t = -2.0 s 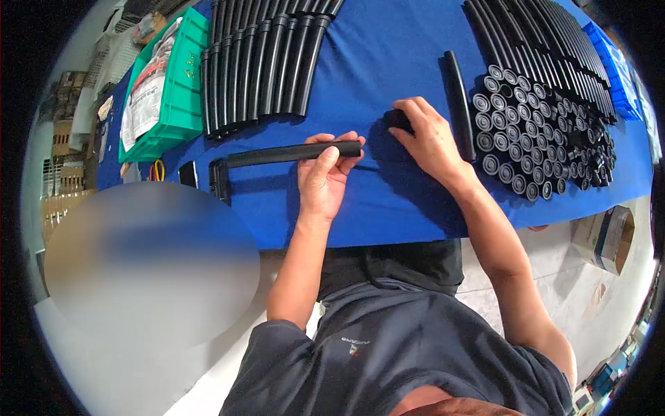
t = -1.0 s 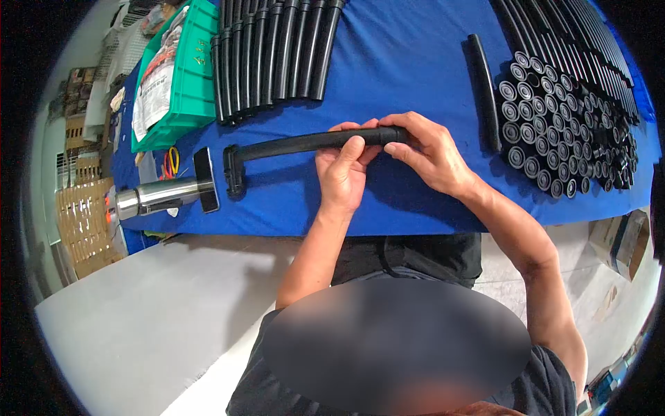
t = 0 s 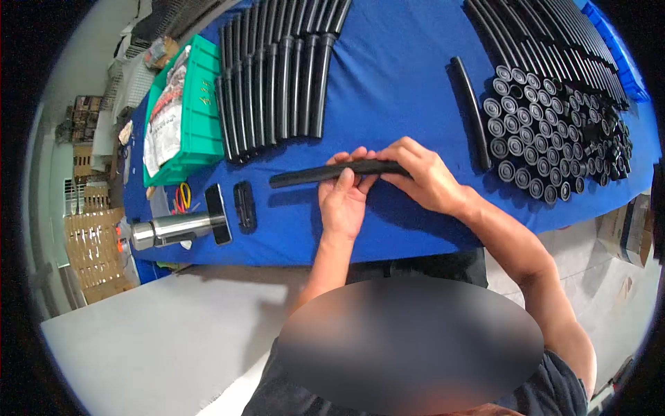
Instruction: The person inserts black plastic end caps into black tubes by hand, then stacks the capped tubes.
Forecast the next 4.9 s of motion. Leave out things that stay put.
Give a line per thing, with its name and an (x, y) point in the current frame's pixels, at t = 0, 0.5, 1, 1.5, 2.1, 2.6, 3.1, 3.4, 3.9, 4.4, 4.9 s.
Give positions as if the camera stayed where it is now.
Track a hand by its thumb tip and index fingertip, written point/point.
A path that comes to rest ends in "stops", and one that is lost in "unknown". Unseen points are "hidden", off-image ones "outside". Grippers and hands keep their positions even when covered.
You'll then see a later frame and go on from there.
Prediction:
black plastic tube: (337, 171) (339, 173) (338, 174) (335, 174) (339, 170) (341, 172) (349, 173) stops
right hand: (385, 178)/(382, 157) (392, 180)/(387, 162) (388, 182)/(386, 166) (387, 179)/(386, 164) (389, 177)/(389, 157) (391, 183)/(386, 164) (392, 186)/(392, 169) (395, 191)/(390, 171) (391, 191)/(388, 174) (396, 195)/(386, 177) (392, 189)/(388, 169)

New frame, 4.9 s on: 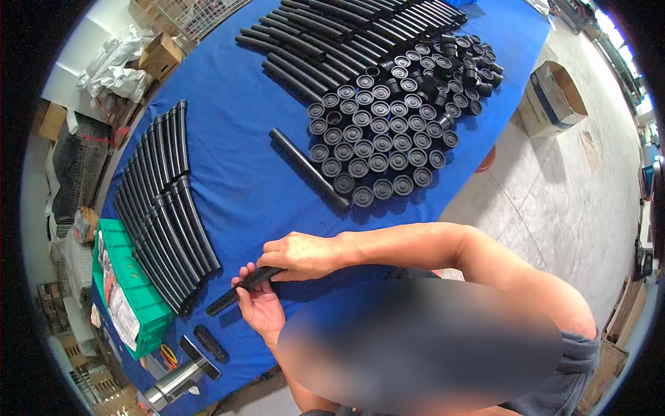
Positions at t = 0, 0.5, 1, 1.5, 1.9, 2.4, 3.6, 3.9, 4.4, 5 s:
black plastic tube: (245, 286) (246, 285) (247, 286) (238, 288) (239, 292) (239, 290) (233, 291) (251, 276) (260, 261) (244, 248)
black plastic end cap: (278, 264) (277, 263) (278, 265) (265, 267) (265, 271) hidden (260, 271) hidden hidden hidden
left hand: (239, 292)/(236, 279) (240, 292)/(237, 279) (242, 293)/(238, 280) (242, 293)/(235, 281) (242, 293)/(235, 283) (242, 290)/(234, 280) (199, 356)/(191, 355) (202, 354)/(195, 357) (197, 350)/(194, 356) (203, 304)/(201, 297)
right hand: (279, 281)/(267, 268) (277, 280)/(269, 268) (278, 280)/(270, 272) (274, 276)/(263, 262) (282, 279)/(271, 268) (278, 275)/(261, 261) (271, 268)/(266, 257) (274, 273)/(268, 262) (275, 262)/(268, 250) (268, 251)/(260, 237)

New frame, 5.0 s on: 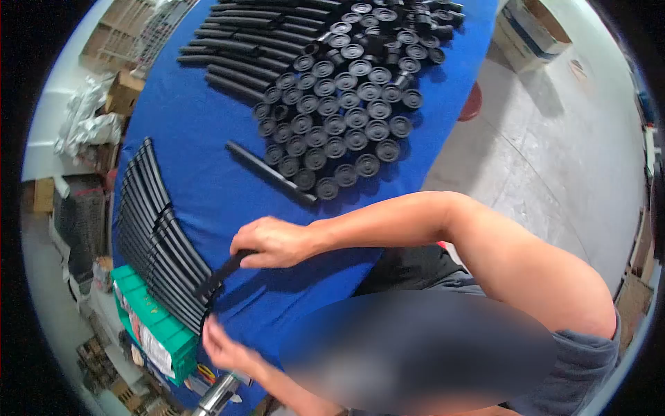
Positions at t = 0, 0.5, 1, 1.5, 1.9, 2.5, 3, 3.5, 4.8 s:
black plastic tube: (222, 272) (193, 247) (206, 265) (215, 257) (147, 191) (163, 164) stops
black plastic end cap: hidden (236, 220) (235, 226) (233, 231) (142, 156) (149, 136) (150, 134) (147, 139) (147, 139)
black plastic end cap: (274, 154) (274, 154) (274, 154) (274, 154) (274, 154) (274, 154) (274, 154) (274, 154) (219, 184)
left hand: (210, 326)/(208, 319) (171, 256)/(169, 244) (186, 278)/(186, 266) (201, 288)/(176, 270) (154, 209)/(147, 208) (161, 160)/(156, 163) (157, 152)/(146, 159) (255, 154)/(251, 142) (221, 186)/(210, 172)
right hand: (246, 268)/(237, 255) (230, 242)/(224, 222) (240, 258)/(229, 241) (228, 245)/(228, 240) (237, 274)/(227, 232) (247, 279)/(234, 255) (255, 285)/(251, 271) (292, 306)/(294, 298) (288, 306)/(289, 298)

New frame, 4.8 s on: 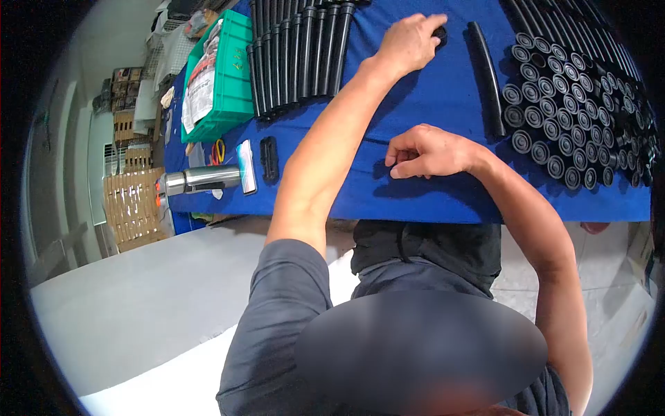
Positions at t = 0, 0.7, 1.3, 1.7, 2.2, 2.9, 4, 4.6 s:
black plastic tube: (488, 77) (494, 79) (454, 31) (361, 121) (351, 135) (336, 155) (371, 163) (376, 174)
black plastic end cap: (439, 35) (440, 33) (440, 33) (440, 33) (440, 33) (423, 96) (421, 90) (421, 90)
left hand: (440, 38)/(442, 21) (483, 68)/(493, 62) (456, 40)/(460, 32) (356, 134)/(357, 107) (426, 57)/(419, 26) (425, 109)/(427, 79) (368, 181)/(359, 151) (373, 190)/(368, 168)
right hand: (397, 175)/(400, 170) (396, 178)/(397, 170) (397, 179)/(400, 169) (398, 184)/(399, 172) (398, 180)/(400, 171) (397, 184)/(402, 177) (393, 180)/(370, 147) (394, 191)/(370, 169)

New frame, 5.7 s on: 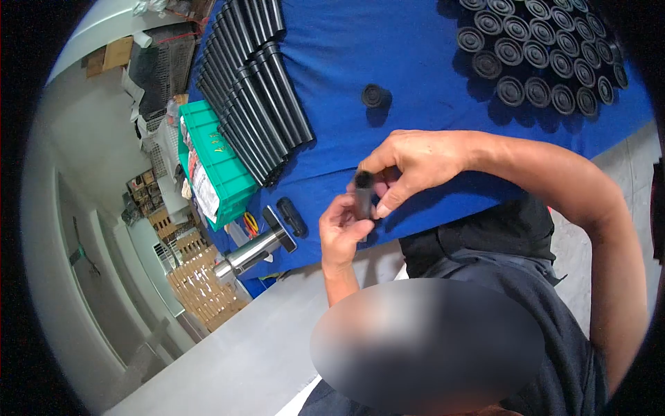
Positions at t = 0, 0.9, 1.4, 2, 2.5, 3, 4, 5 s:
black plastic tube: (364, 198) (360, 186) (370, 191) (329, 189) (321, 171) (316, 178) (324, 173) (337, 164)
black plastic end cap: (373, 96) (373, 96) (373, 96) (367, 113) (362, 129) (366, 135) (373, 136) (379, 137)
left hand: (366, 224)/(361, 196) (355, 197)/(333, 187) (377, 209)/(364, 187) (323, 192)/(334, 169) (325, 174)/(316, 160) (325, 171)/(318, 160) (332, 170)/(327, 155) (318, 179)/(315, 162)
right hand: (390, 218)/(361, 193) (380, 212)/(353, 180) (383, 204)/(362, 194) (392, 108)/(351, 99) (367, 145)/(351, 123) (370, 149)/(358, 128) (369, 157)/(355, 132) (374, 161)/(364, 137)

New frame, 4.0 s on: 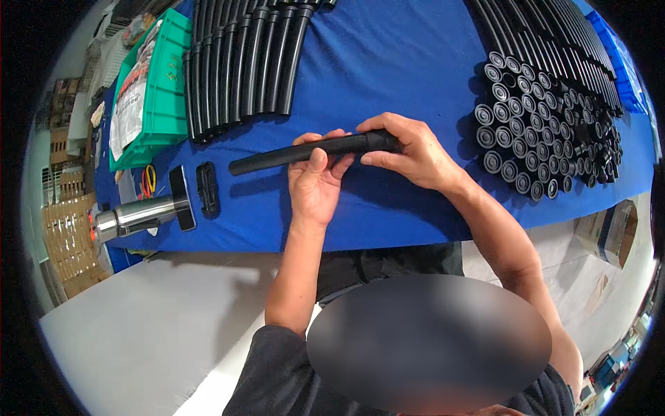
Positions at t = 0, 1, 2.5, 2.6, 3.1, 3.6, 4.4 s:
black plastic tube: (310, 151) (323, 150) (321, 155) (321, 155) (320, 155) (310, 154) (312, 154)
black plastic end cap: (382, 141) (387, 145) (381, 155) (380, 156) stops
left hand: (317, 152)/(316, 136) (284, 156)/(291, 137) (283, 158)/(296, 143) (283, 158)/(298, 144) (291, 157)/(302, 138) (291, 156)/(295, 138) (298, 158)/(297, 140)
right hand: (367, 158)/(364, 130) (373, 164)/(373, 138) (370, 176)/(366, 150) (368, 175)/(364, 149) stops

